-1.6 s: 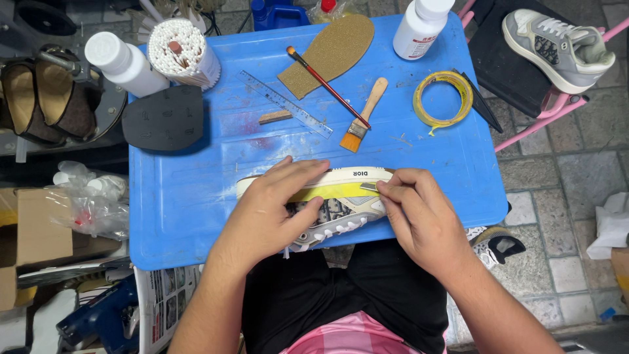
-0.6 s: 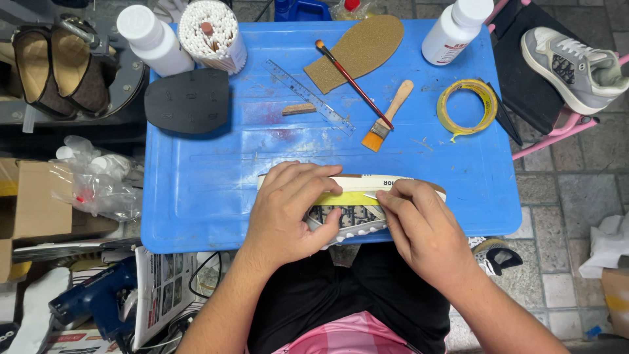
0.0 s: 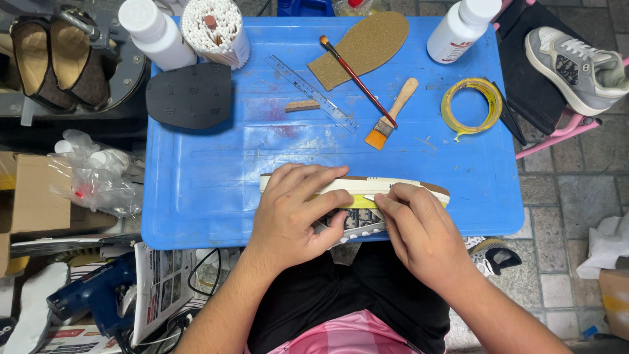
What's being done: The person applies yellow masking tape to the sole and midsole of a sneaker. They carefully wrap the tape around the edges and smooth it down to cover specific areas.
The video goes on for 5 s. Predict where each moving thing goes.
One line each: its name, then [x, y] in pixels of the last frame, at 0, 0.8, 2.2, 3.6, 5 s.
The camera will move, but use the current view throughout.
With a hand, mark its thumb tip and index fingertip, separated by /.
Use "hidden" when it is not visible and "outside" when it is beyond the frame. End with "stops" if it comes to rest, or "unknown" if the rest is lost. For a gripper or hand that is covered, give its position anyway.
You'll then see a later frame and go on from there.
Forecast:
grey Dior sneaker with yellow masking tape: [355, 204] [354, 204] [354, 199] [390, 208] [390, 206]
small metal blade tool: [372, 199] [368, 197] [345, 189] [377, 205] [374, 205]
left hand: [341, 216]/[343, 201] [341, 215]/[337, 194] [332, 208]/[310, 157] [373, 221]/[347, 176] [374, 223]/[348, 175]
right hand: [384, 217]/[382, 197] [381, 217]/[375, 196] [368, 216]/[354, 185] [394, 221]/[392, 208] [393, 218]/[388, 206]

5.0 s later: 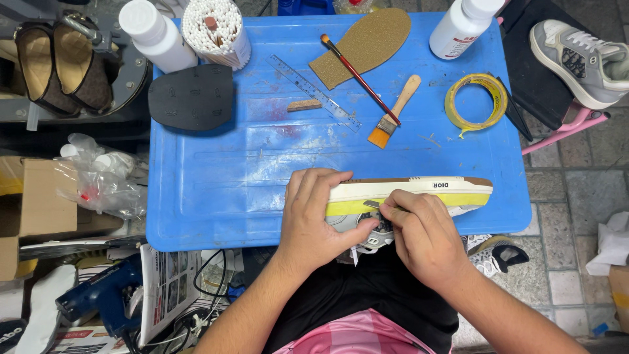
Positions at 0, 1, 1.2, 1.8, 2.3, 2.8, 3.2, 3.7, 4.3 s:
grey Dior sneaker with yellow masking tape: [390, 206] [389, 203] [390, 204] [390, 205] [390, 205] [391, 205] [387, 206] [395, 206] [402, 213]
small metal blade tool: [374, 205] [368, 201] [364, 202] [360, 204] [355, 204] [357, 204] [344, 206] [362, 203] [378, 213]
left hand: [374, 223]/[348, 175] [375, 220]/[349, 172] [374, 222]/[350, 174] [372, 223]/[351, 174] [368, 223]/[350, 175] [370, 224]/[337, 167] [355, 241]/[310, 176] [353, 240]/[327, 176] [369, 248]/[336, 187]
right hand: [393, 217]/[388, 206] [391, 217]/[381, 202] [386, 219]/[379, 203] [383, 219]/[373, 205] [375, 223]/[366, 204] [377, 222]/[368, 200] [367, 230]/[354, 202] [396, 229]/[371, 200] [412, 234]/[388, 212]

